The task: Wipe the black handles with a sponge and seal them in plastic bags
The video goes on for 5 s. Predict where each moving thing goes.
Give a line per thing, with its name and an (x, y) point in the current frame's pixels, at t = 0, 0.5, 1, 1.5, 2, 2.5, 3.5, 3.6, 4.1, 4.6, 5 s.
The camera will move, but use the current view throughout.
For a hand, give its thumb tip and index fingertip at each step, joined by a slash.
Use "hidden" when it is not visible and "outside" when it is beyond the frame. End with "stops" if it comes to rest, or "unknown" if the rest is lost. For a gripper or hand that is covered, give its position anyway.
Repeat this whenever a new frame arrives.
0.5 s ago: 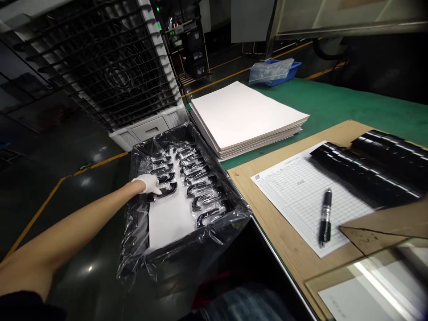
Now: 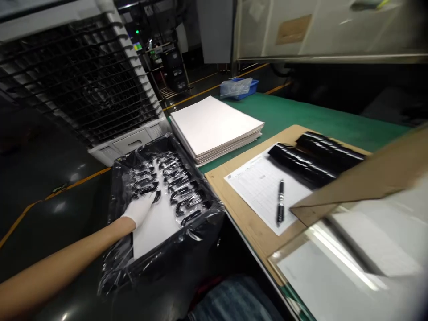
black handles wrapped in clear plastic: (151, 197) hidden hidden hidden (162, 199) stops
black curved handle: hidden hidden hidden hidden (314, 282) outside outside outside outside outside outside
white sponge: (385, 236) (385, 236) (385, 236) (385, 236) (385, 236) outside outside outside outside outside outside
left hand: (156, 203)/(155, 195) outside unknown

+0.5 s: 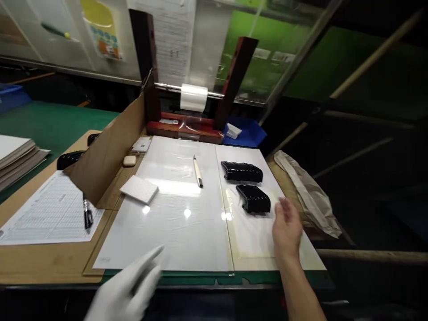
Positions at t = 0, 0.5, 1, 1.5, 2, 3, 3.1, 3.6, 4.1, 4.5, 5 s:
black curved handle: hidden hidden (171, 254) (84, 263) (128, 268) (119, 305) (119, 302) (128, 287) (125, 287) (130, 276) (130, 280)
white sponge: (139, 189) (139, 189) (139, 189) (139, 189) (153, 244) (147, 269) (146, 264) (158, 243) (164, 237) (127, 279) (139, 269)
left hand: (168, 254)/(168, 239) (244, 204)/(241, 202) (149, 245)/(165, 272) (83, 266)/(90, 249) (142, 256)/(150, 248) (127, 294)/(135, 271) (128, 294)/(134, 270) (128, 296)/(133, 268) (128, 289)/(136, 267) (98, 267)/(136, 253) (110, 265)/(139, 253)
right hand: (277, 202)/(281, 196) (259, 197)/(262, 190) (197, 240)/(190, 251) (120, 194)/(128, 175) (144, 271)/(127, 250) (134, 294)/(119, 276) (138, 285)/(122, 275) (145, 272)/(130, 261) (152, 257)/(141, 243) (138, 280)/(109, 278) (148, 275)/(128, 257)

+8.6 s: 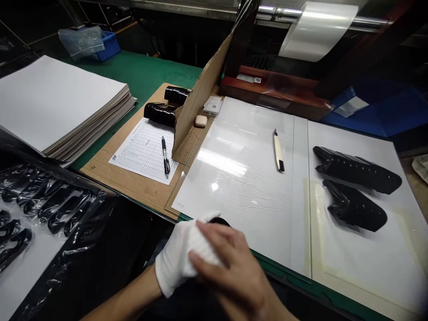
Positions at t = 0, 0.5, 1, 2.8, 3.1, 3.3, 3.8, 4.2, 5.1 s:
black curved handle: (204, 239) (194, 239) (184, 240) hidden outside (275, 219) (211, 181) (211, 187) (260, 182)
white sponge: (205, 245) (193, 236) (208, 216) (203, 148) stops
cream utility knife: (278, 151) (278, 151) (278, 151) (278, 151) (278, 151) (278, 151) (278, 151) (296, 151) (296, 151)
clear plastic film strip: hidden hidden hidden (295, 80) (295, 80) (295, 80) (295, 80) (280, 96) (286, 148)
right hand: (215, 265)/(199, 250) (211, 246)/(198, 227) (209, 226)/(198, 205) unknown

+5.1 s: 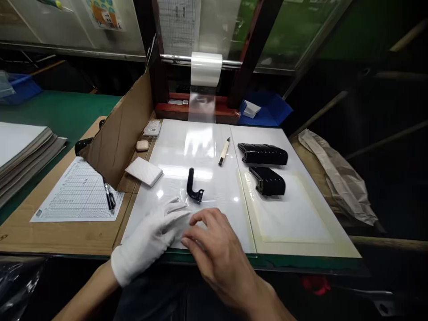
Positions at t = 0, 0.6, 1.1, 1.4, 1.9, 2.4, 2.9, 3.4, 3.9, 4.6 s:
black curved handle: hidden hidden hidden hidden (216, 244) (120, 238) (146, 239) (170, 240) (149, 284) (148, 282)
white sponge: (144, 171) (144, 171) (144, 171) (144, 171) (144, 171) (144, 171) (166, 237) (160, 271) (169, 259) (168, 257)
clear plastic film strip: (199, 156) (201, 143) (204, 147) (201, 144) stops
left hand: (179, 219)/(191, 211) (185, 169)/(181, 177) (199, 177)/(202, 168) (273, 193)/(258, 185) (199, 232)/(216, 264) (118, 244)/(127, 231) (162, 235)/(172, 233) (165, 262)/(170, 245) (161, 272)/(163, 247) (159, 271)/(163, 245)
right hand: (188, 237)/(185, 239) (205, 172)/(212, 161) (234, 206)/(227, 199) (275, 232)/(269, 223) (246, 233)/(232, 234) (138, 181)/(145, 163) (166, 246)/(151, 224) (153, 292)/(140, 272) (164, 276)/(148, 264) (171, 259)/(157, 247)

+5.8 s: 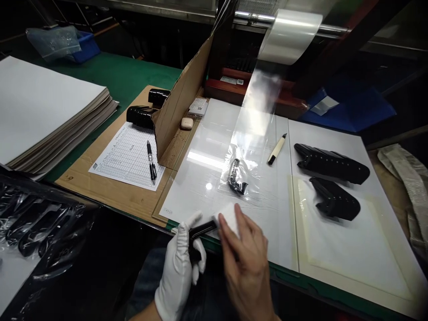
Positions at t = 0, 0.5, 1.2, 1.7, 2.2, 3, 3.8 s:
black curved handle: (200, 232) (202, 249) (199, 233) (206, 241) (206, 243) (202, 257) hidden
white sponge: (228, 219) (233, 255) (231, 242) (232, 218) (235, 219) (227, 256) (193, 242)
left hand: (186, 221)/(199, 217) (192, 231)/(204, 226) (184, 214)/(198, 216) (208, 236)/(207, 266) (204, 234)/(207, 269) (233, 267)/(228, 257) (202, 239)/(209, 228)
right hand: (221, 242)/(209, 220) (232, 250)/(221, 228) (225, 244)/(222, 220) (230, 243)/(217, 223) (230, 243)/(218, 221) (245, 280)/(236, 244) (207, 248)/(192, 230)

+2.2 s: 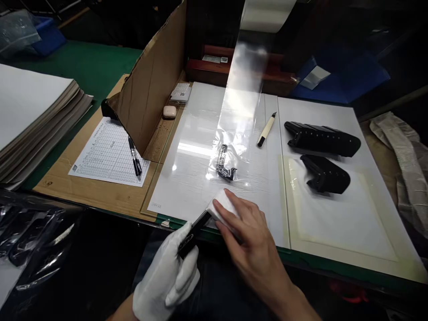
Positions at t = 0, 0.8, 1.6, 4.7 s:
black curved handle: (194, 234) (186, 249) hidden (269, 248)
white sponge: (223, 207) (207, 248) (175, 235) (190, 142)
left hand: (192, 225)/(196, 259) (217, 256)/(215, 245) (190, 231)/(198, 219) (283, 222)/(302, 247)
right hand: (219, 231)/(204, 211) (226, 269)/(213, 233) (195, 238)/(174, 223) (283, 274)/(293, 272)

